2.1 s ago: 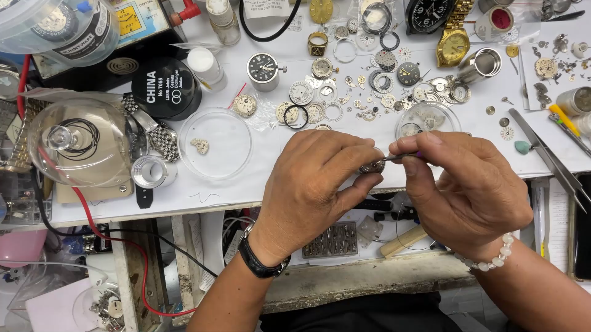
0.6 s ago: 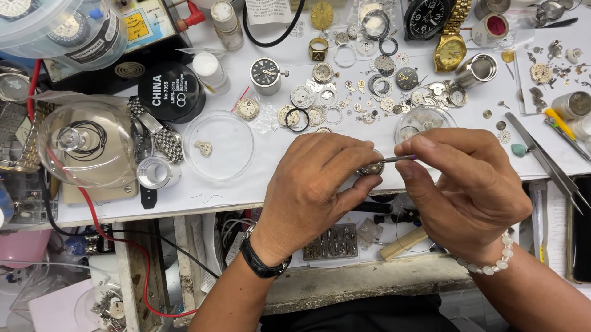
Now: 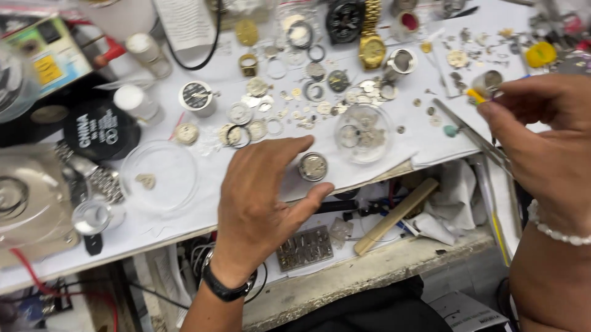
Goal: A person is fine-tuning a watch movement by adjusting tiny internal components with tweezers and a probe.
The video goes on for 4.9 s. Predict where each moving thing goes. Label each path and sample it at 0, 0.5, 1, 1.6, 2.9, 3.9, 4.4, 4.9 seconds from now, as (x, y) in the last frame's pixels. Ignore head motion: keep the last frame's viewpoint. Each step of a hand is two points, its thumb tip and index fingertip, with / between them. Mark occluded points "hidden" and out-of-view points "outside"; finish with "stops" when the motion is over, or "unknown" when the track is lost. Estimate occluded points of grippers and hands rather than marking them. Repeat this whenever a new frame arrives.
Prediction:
long steel tweezers: (488, 148) (480, 139) (457, 161) (418, 197) (411, 199) (410, 199) (408, 200) (437, 195)
small purple precision screwdriver: (495, 95) (474, 106) stops
left hand: (332, 184)/(309, 144) (336, 179)/(312, 140) (330, 173)/(310, 130) (327, 174)/(307, 130) (328, 172)/(305, 124) stops
right hand: (485, 99)/(507, 82) (486, 140)/(493, 116) unknown

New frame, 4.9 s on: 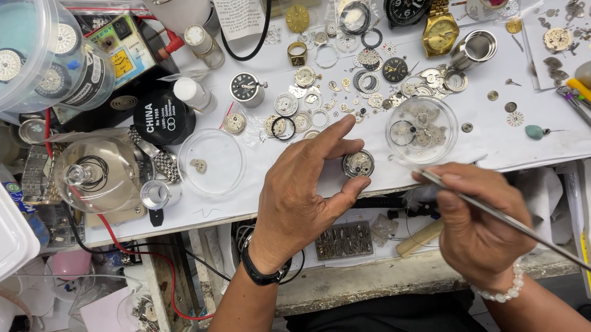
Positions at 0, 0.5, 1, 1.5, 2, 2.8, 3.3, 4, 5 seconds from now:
long steel tweezers: (501, 217) (510, 209) (459, 201) (457, 199) (458, 199) (465, 201) (464, 200) (528, 173) outside
left hand: (370, 177)/(348, 124) (377, 181)/(339, 119) (364, 176)/(339, 117) (369, 173)/(330, 116) (368, 173)/(331, 117) (371, 178)/(331, 116) (374, 177)/(331, 116) (375, 177)/(331, 116) (374, 178)/(336, 117)
right hand: (442, 190)/(444, 178) (455, 183)/(468, 169) (420, 192)/(420, 178) (414, 191)/(416, 179) (410, 190)/(411, 178) (410, 190)/(410, 179) (411, 190)/(411, 180) (463, 151)/(469, 141) outside

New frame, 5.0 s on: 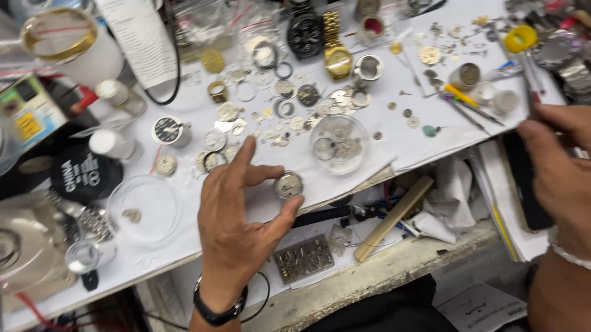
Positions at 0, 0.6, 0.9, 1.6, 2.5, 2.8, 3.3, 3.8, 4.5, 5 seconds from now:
long steel tweezers: (534, 100) (436, 133) (414, 143) stops
small purple precision screwdriver: (478, 110) hidden hidden (312, 166) (296, 177) (290, 179) (292, 175) (292, 177) (303, 172) (314, 178)
watch movement in round metal holder: (288, 184) (283, 188) (277, 188) (278, 191) (276, 193) (273, 193) (276, 192) (275, 193) (277, 192) (280, 193)
left hand: (302, 194)/(249, 147) (301, 197)/(247, 149) (294, 193)/(242, 148) (297, 196)/(266, 180) (294, 196)/(269, 180) (293, 195)/(268, 177) (293, 195)/(266, 182) (292, 196)/(265, 182) (294, 197)/(266, 182) (293, 193)/(277, 186)
right hand: (530, 122)/(541, 107) (473, 113)/(474, 106) unknown

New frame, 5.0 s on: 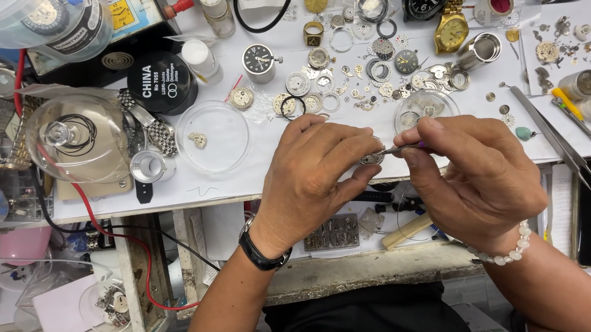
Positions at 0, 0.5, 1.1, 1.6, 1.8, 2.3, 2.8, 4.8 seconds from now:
small purple precision screwdriver: (411, 147) (407, 149) (403, 151) (406, 148) (405, 153) (407, 149) (407, 150) (583, 102)
watch movement in round metal holder: (370, 153) (371, 153) (371, 153) (371, 152) (371, 152) (371, 153) (370, 153) (378, 144)
left hand: (379, 158)/(375, 144) (378, 160)/(375, 148) (377, 158)/(374, 150) (378, 159)/(376, 149) (377, 159)/(374, 149) (376, 158)/(374, 150) (377, 160)/(374, 149) (384, 158)/(369, 109)
right hand: (407, 141)/(428, 126) (401, 140)/(422, 130) (394, 152)/(414, 139) (405, 143)/(423, 131) (396, 155)/(417, 135) (406, 148)/(419, 128) (405, 149)/(422, 131) (529, 188)/(509, 174)

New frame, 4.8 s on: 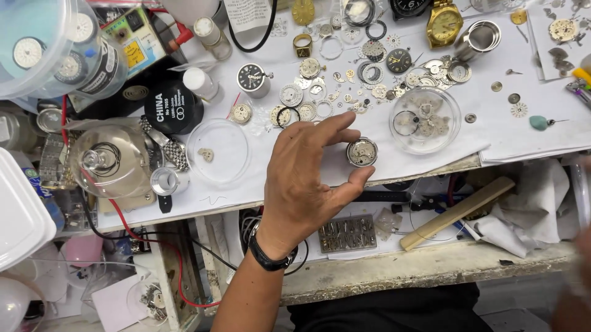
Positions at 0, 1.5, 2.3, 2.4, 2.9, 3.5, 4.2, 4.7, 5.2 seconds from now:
long steel tweezers: hidden (477, 208) (437, 204) (436, 204) (436, 204) (448, 205) (452, 220) (437, 217) (432, 215)
left hand: (372, 164)/(346, 120) (374, 166)/(339, 117) (376, 170)/(337, 114) (376, 170)/(337, 113) (375, 169)/(337, 114) (377, 171)/(338, 115) (373, 165)/(342, 111) (364, 162)/(345, 110) (361, 158)/(347, 113)
right hand: (554, 184)/(532, 168) (432, 180)/(441, 172) (401, 188)/(407, 178) (400, 188)/(406, 179) (400, 186)/(405, 179) (412, 183)/(418, 177) (426, 201)/(425, 197) (416, 201)/(408, 196) (412, 200)/(404, 197)

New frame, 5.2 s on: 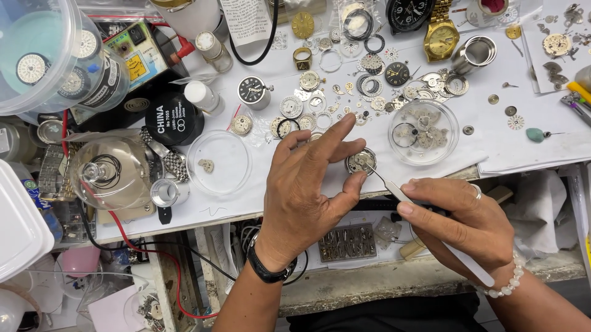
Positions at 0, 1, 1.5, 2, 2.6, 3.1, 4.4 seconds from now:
long steel tweezers: (432, 226) (450, 216) (438, 217) (443, 217) (433, 222) (492, 223) outside
left hand: (361, 168)/(347, 124) (370, 173)/(342, 122) (376, 175)/(340, 123) (374, 175)/(340, 123) (372, 176)/(339, 122) (376, 179)/(339, 121) (369, 177)/(335, 116)
right hand: (412, 209)/(404, 208) (415, 199)/(427, 190) (405, 198)/(414, 191) (411, 198)/(423, 192) (401, 203)/(407, 199) (447, 192)/(455, 188) outside

